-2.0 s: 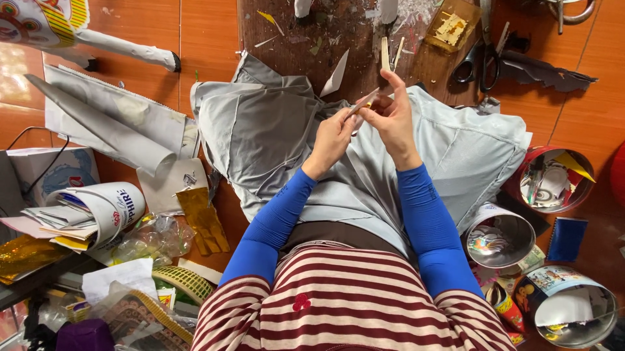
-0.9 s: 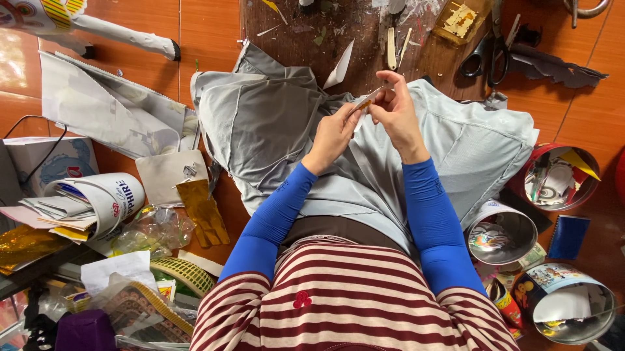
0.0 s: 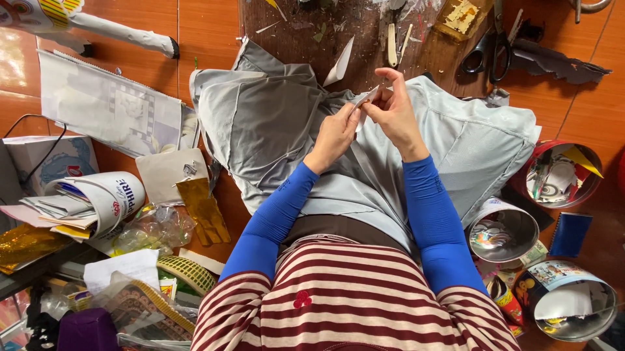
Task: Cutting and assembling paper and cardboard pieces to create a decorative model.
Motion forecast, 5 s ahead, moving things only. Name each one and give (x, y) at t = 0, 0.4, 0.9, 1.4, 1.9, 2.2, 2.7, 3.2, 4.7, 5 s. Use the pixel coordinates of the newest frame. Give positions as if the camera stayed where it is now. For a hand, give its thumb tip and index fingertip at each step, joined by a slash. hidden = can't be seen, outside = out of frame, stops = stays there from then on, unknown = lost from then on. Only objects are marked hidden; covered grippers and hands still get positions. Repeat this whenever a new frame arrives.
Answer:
white paper ear with gold strip: (365, 100) (365, 109) (352, 76) (331, 44) stops
white paper ear with gold strip: (340, 62) (340, 62) (340, 62) (357, 54) (328, 146) (308, 156) (313, 78) (348, 39) (290, 119) (342, 70)
left hand: (359, 111)/(356, 117) (357, 119)/(358, 124) (342, 85)/(352, 74) (356, 75)/(345, 66) (361, 112)/(365, 106) (350, 111)/(358, 104) (356, 80)/(357, 77) (364, 80)/(366, 67) (365, 106)/(372, 115) (366, 96)/(372, 102)
right hand: (363, 105)/(376, 73) (368, 104)/(380, 70) (404, 84)/(424, 59) (394, 92)/(409, 68) (372, 109)/(368, 89) (371, 109)/(373, 89) (424, 70)/(426, 54) outside (386, 120)/(377, 114) (430, 85)/(431, 78)

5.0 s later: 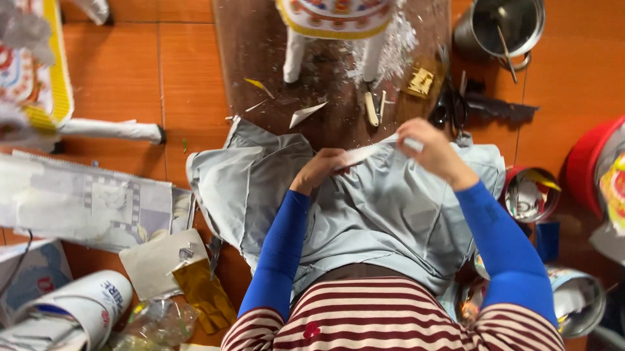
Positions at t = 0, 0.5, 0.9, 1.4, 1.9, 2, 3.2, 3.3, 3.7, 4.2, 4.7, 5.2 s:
white paper ear with gold strip: (359, 154) (346, 140) (344, 138) (343, 140) (343, 142) (343, 142) (333, 147) (332, 146) (334, 144) (333, 143) (335, 145) (345, 154)
left hand: (346, 161)/(351, 165) (342, 143)/(349, 152) (340, 141)/(348, 148) (339, 144)/(347, 150) (339, 146)/(345, 153) (339, 147)/(346, 153) (333, 154)/(349, 152) (333, 154)/(348, 151) (334, 153)/(348, 151) (334, 152)/(347, 152) (334, 153)/(348, 154) (343, 162)/(354, 164)
right hand: (402, 148)/(402, 143) (430, 95)/(420, 92) (437, 88)/(438, 81) (435, 84)/(443, 76) (431, 88)/(464, 59) (427, 93)/(453, 65) (350, 158)/(362, 131) (352, 156)/(365, 131) (419, 102)/(440, 85) (429, 98)/(446, 76) (370, 146)/(364, 142) (359, 158)/(352, 153)

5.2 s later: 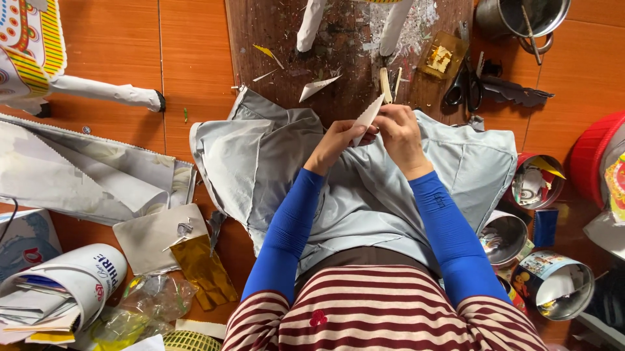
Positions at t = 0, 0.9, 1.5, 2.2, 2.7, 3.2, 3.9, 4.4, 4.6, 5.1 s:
white paper ear with gold strip: (317, 87) (317, 87) (317, 87) (317, 87) (317, 87) (317, 87) (317, 87) (327, 85) (355, 88) (370, 115)
white paper ear with gold strip: (367, 117) (377, 117) (380, 118) (378, 118) (376, 120) (376, 119) (359, 99) stops
left hand: (363, 127)/(374, 129) (366, 128)/(369, 118) (363, 126)/(367, 119) (363, 126)/(367, 119) (361, 128)/(366, 123) (364, 126)/(365, 124) (339, 104)/(337, 92) (322, 94)/(320, 87) (350, 101)/(347, 97) (373, 134)/(367, 110)
right hand: (382, 123)/(376, 117) (368, 122)/(372, 109) (371, 120)/(373, 110) (373, 119)/(375, 113) (372, 119)/(373, 113) (374, 119)/(373, 116) (380, 122)/(376, 114) (374, 123)/(372, 117) (380, 116)/(372, 112) (378, 112)/(371, 114)

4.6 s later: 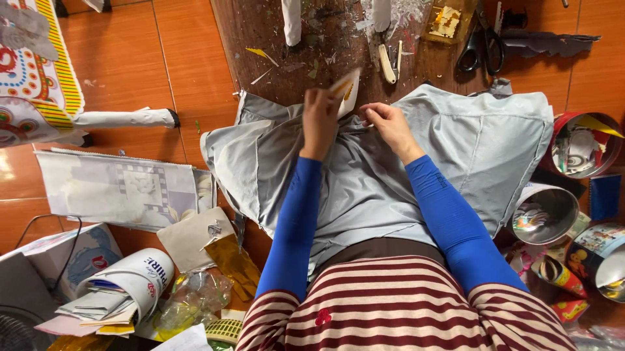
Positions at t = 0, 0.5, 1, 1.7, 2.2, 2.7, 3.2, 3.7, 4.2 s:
white paper ear with gold strip: (343, 84) (363, 109) (322, 103) (319, 107) (324, 94) (328, 98) (328, 98) (335, 100) (338, 102)
black-handled scissors: (480, 37) (480, 37) (480, 37) (473, 45) (391, 137) (352, 138) (354, 140) stops
left hand: (334, 100)/(330, 97) (361, 130)/(352, 107) (325, 116)/(325, 106) (312, 107)/(322, 109) (328, 115)/(319, 93) (329, 121)/(319, 99) (327, 121)/(321, 100) (333, 124)/(324, 100) (337, 126)/(330, 102)
right hand: (367, 110)/(360, 107) (363, 107)/(358, 109) (459, 59)/(464, 50) (471, 69)/(492, 29) (386, 134)/(386, 109) (340, 171)/(354, 131) (341, 167)/(353, 133) (345, 163)/(352, 129) (342, 160)/(354, 126)

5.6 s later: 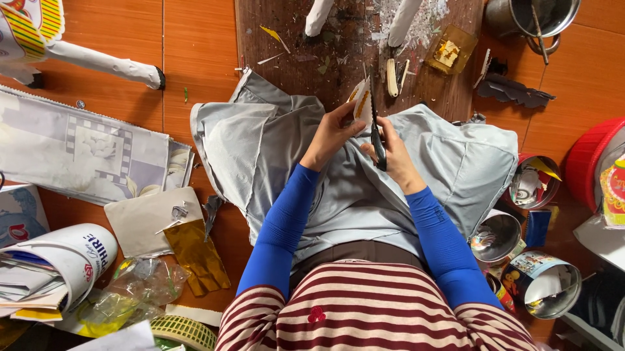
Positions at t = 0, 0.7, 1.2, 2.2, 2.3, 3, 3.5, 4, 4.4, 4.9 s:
white paper ear with gold strip: (361, 101) (342, 87) (344, 83) (350, 81) (348, 80) (336, 74) (337, 87) stops
black-handled scissors: (375, 130) (474, 78) (483, 69) (482, 103) stops
white round tin of paper cutouts: (495, 236) (495, 236) (495, 236) (495, 236) (495, 236) (495, 236) (495, 236) (495, 236) (495, 236) (488, 254)
wooden glue stick: (539, 34) (539, 34) (539, 34) (546, 9) (551, 12) (534, 46) stops
left hand: (364, 124)/(361, 101) (344, 109)/(339, 88) (334, 85)/(330, 68) (341, 106)/(356, 90) (339, 107)/(358, 84) (340, 107)/(340, 83) (378, 141)/(377, 138) (399, 238)/(394, 234) (405, 200)/(405, 201) (398, 215)/(398, 214)
right hand: (360, 147)/(371, 121) (450, 98)/(479, 72) (471, 93)/(496, 64) (533, 41)/(529, 45) (533, 44)/(528, 50) (482, 97)/(489, 86) (502, 204)/(503, 206) (477, 252)/(477, 253) (465, 255)/(455, 262) (456, 271)/(451, 271)

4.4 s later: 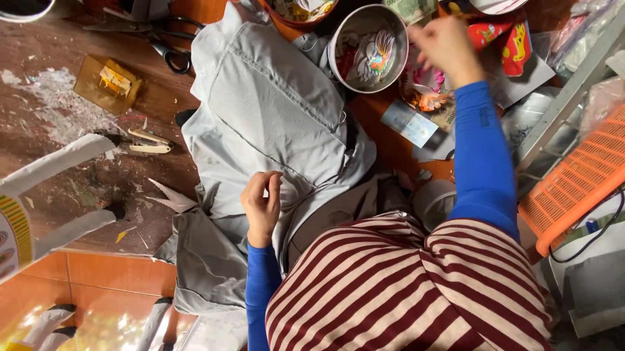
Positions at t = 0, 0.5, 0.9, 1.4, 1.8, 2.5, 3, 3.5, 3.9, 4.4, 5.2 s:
white round tin of paper cutouts: (369, 49) (401, 29) (372, 58) (372, 28) stops
red paper piece: hidden hidden hidden hidden hidden hidden (510, 7) (368, 113) (236, 209) (249, 212) (245, 185)
left hand: (277, 174)/(279, 173) (295, 182)/(294, 180) (296, 185)/(294, 183) (299, 187)/(297, 185) (303, 188)/(298, 184) (305, 188)/(300, 185) (308, 190)/(305, 185) (313, 190)/(307, 184) (226, 212)/(237, 178) (245, 206)/(247, 187) (253, 192)/(247, 174)
right hand: (410, 29)/(417, 43) (439, 34)/(435, 42) (406, 54)/(409, 63) (352, 76)/(349, 66) (327, 110)/(320, 106) (508, 56)/(499, 42) (527, 17)/(530, 5) unknown

